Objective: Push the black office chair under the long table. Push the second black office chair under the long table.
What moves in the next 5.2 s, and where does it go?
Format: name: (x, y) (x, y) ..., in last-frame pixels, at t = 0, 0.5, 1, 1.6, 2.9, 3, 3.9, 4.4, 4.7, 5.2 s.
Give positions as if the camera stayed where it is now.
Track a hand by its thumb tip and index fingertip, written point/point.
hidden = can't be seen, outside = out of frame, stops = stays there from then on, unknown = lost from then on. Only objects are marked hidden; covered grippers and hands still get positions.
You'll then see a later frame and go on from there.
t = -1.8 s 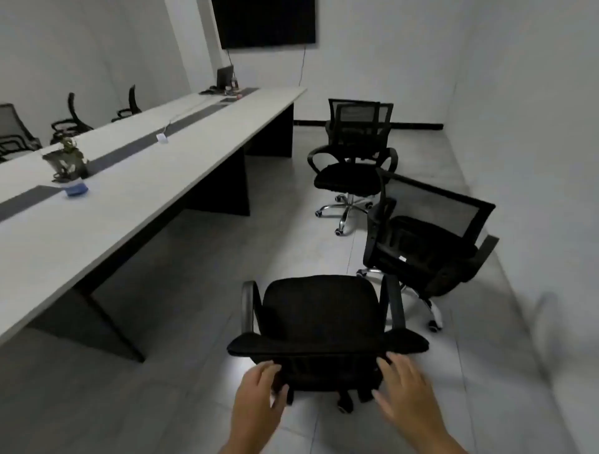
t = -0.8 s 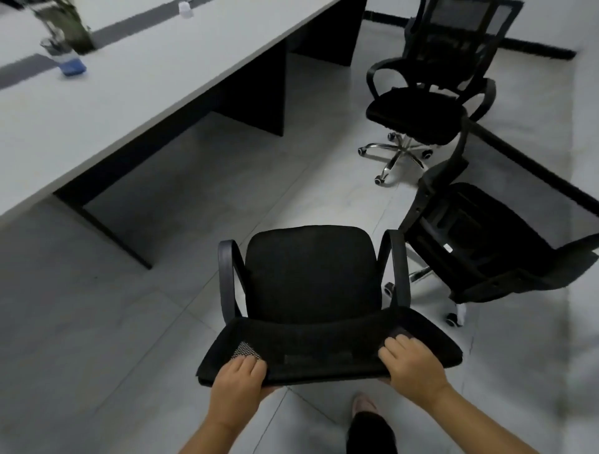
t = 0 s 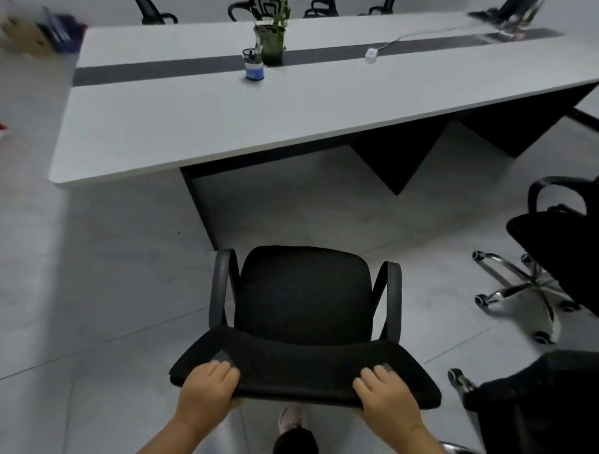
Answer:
black mesh office chair with black base: (304, 328) (273, 263) (265, 249) (288, 265) (276, 228) (279, 232) (296, 216) stops
left hand: (254, 377)/(233, 375) (226, 306)/(213, 271) (214, 276)/(203, 243) (224, 255)/(213, 254) (249, 176)/(237, 158) (250, 166)/(240, 158) (344, 190)/(349, 191) (402, 329)/(421, 328) (494, 397)/(518, 402) outside
right hand: (356, 415)/(359, 400) (306, 300)/(310, 278) (292, 265)/(295, 248) (299, 251)/(309, 262) (307, 150)/(307, 156) (308, 152)/(307, 155) (355, 224)/(365, 230) (428, 388)/(449, 402) outside outside

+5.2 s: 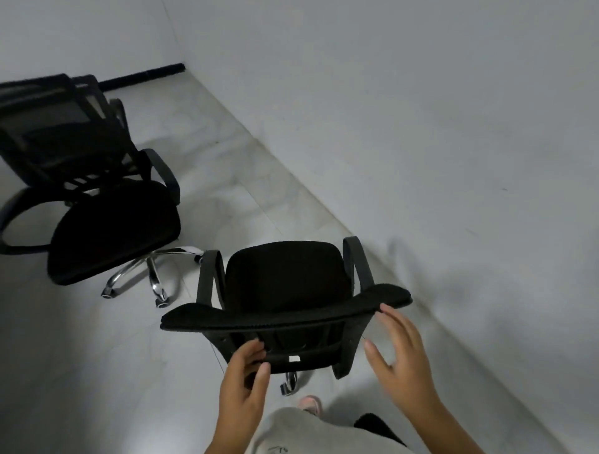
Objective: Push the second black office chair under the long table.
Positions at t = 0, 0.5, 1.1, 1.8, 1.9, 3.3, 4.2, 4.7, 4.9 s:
black mesh office chair with chrome base: (288, 304) (293, 300) (274, 291) (256, 253) (257, 248) (161, 262) (4, 292) outside outside
left hand: (267, 358)/(264, 341) (293, 306)/(273, 323) (331, 235)/(317, 268) (288, 195)/(278, 230) (292, 188)/(285, 223) (166, 206)/(168, 228) outside outside outside
right hand: (359, 333)/(366, 313) (345, 327)/(360, 309) (334, 217)/(336, 202) (294, 186)/(298, 177) (287, 168)/(293, 168) (143, 183)/(145, 176) outside outside outside

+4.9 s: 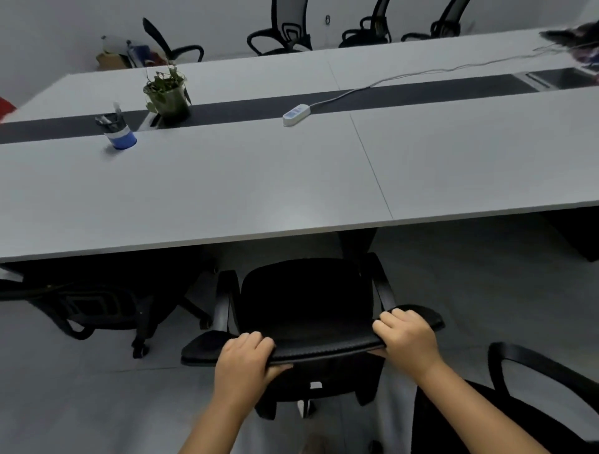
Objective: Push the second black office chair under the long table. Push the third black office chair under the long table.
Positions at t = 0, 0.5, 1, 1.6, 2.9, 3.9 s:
black mesh office chair with chrome base: (309, 332) (316, 316) (320, 297) (301, 270) (359, 297) (359, 297)
left hand: (289, 360)/(266, 358) (308, 355)/(286, 345) (316, 294)/(289, 305) (281, 233)/(263, 238) unknown
right hand: (377, 317)/(385, 336) (401, 298)/(397, 315) (372, 277)/(392, 278) (336, 242)/(353, 236) outside unknown

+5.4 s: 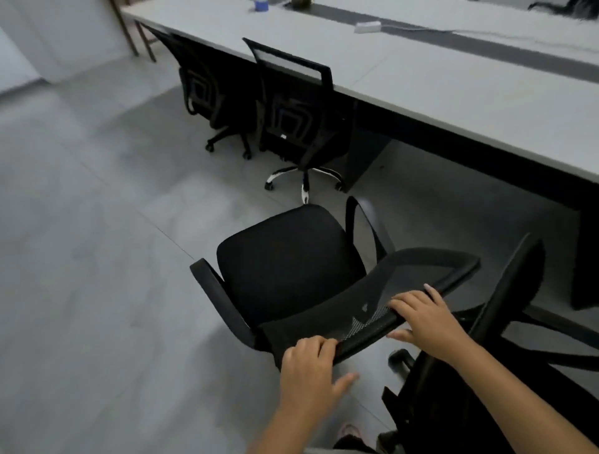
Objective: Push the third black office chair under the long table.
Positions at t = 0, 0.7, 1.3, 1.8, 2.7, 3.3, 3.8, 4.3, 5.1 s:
black mesh office chair with chrome base: (314, 286) (297, 302) (304, 303) (315, 271) (322, 245) (313, 266) (319, 251) (331, 262) (385, 235)
left hand: (362, 375)/(343, 368) (244, 363)/(233, 332) (214, 297)/(201, 275) (248, 243)/(235, 223) (245, 187)/(238, 189) (212, 183)/(215, 177) (229, 170)/(227, 164) (250, 171)/(246, 165) (353, 146)/(338, 148)
right hand: (382, 317)/(395, 324) (340, 368)/(333, 349) (289, 354)/(295, 339) (313, 274)/(326, 277) (315, 238)/(317, 231) (241, 226)/(256, 247) (252, 206)/(266, 230) (283, 227)/(291, 241) (394, 181)/(409, 190)

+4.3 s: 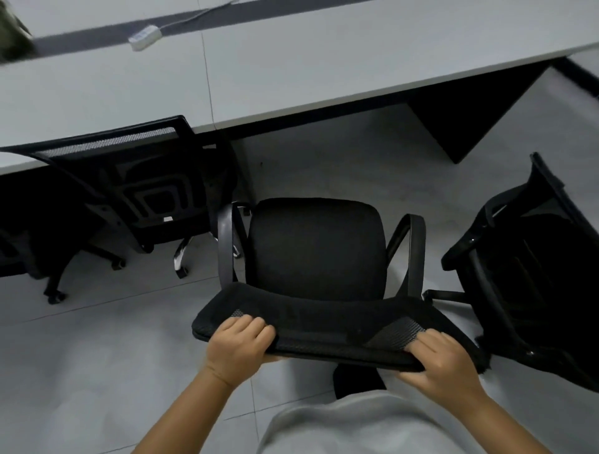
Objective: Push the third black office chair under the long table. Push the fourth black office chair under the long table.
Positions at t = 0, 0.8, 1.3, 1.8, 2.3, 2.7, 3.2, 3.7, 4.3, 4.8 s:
black mesh office chair with chrome base: (323, 286) (343, 202) (328, 171) (323, 162) (329, 160) stops
black mesh office chair with black base: (533, 281) (533, 281) (533, 281) (533, 281) (533, 281) (533, 281) (533, 281) (593, 296) outside outside
left hand: (290, 338)/(264, 331) (339, 192)/(310, 203) (322, 137)/(301, 142) (311, 98)/(294, 105) (367, 106)/(364, 111) (466, 173)/(481, 162) outside/(593, 201) outside outside outside
right hand: (394, 355)/(413, 358) (405, 195)/(424, 193) (380, 133)/(394, 131) (362, 101)/(377, 102) (376, 114)/(388, 109) (492, 191)/(496, 220) outside outside outside outside

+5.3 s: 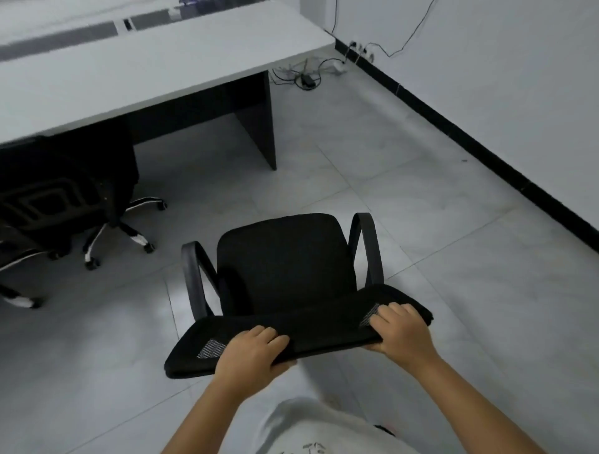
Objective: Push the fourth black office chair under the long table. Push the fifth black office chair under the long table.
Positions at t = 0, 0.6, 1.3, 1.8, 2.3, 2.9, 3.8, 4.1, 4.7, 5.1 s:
black mesh office chair with black base: (290, 295) (301, 285) (282, 238) (265, 203) (236, 168) (226, 152) (217, 144) (217, 144) (217, 144) hidden
left hand: (298, 362)/(289, 355) (324, 336)/(295, 353) (265, 240)/(247, 261) (247, 176)/(234, 202) (222, 134)/(211, 144) (185, 108)/(170, 100) (192, 64)/(195, 82) (272, 67)/(274, 66) (349, 58)/(353, 49) (364, 12)/(366, 4)
right hand: (355, 333)/(377, 326) (397, 285)/(409, 281) (336, 218)/(352, 217) (309, 161)/(319, 155) (271, 110)/(283, 110) (230, 78)/(244, 84) (228, 66)/(238, 77) (292, 74)/(294, 78) (389, 55)/(395, 48) (404, 10)/(405, 6)

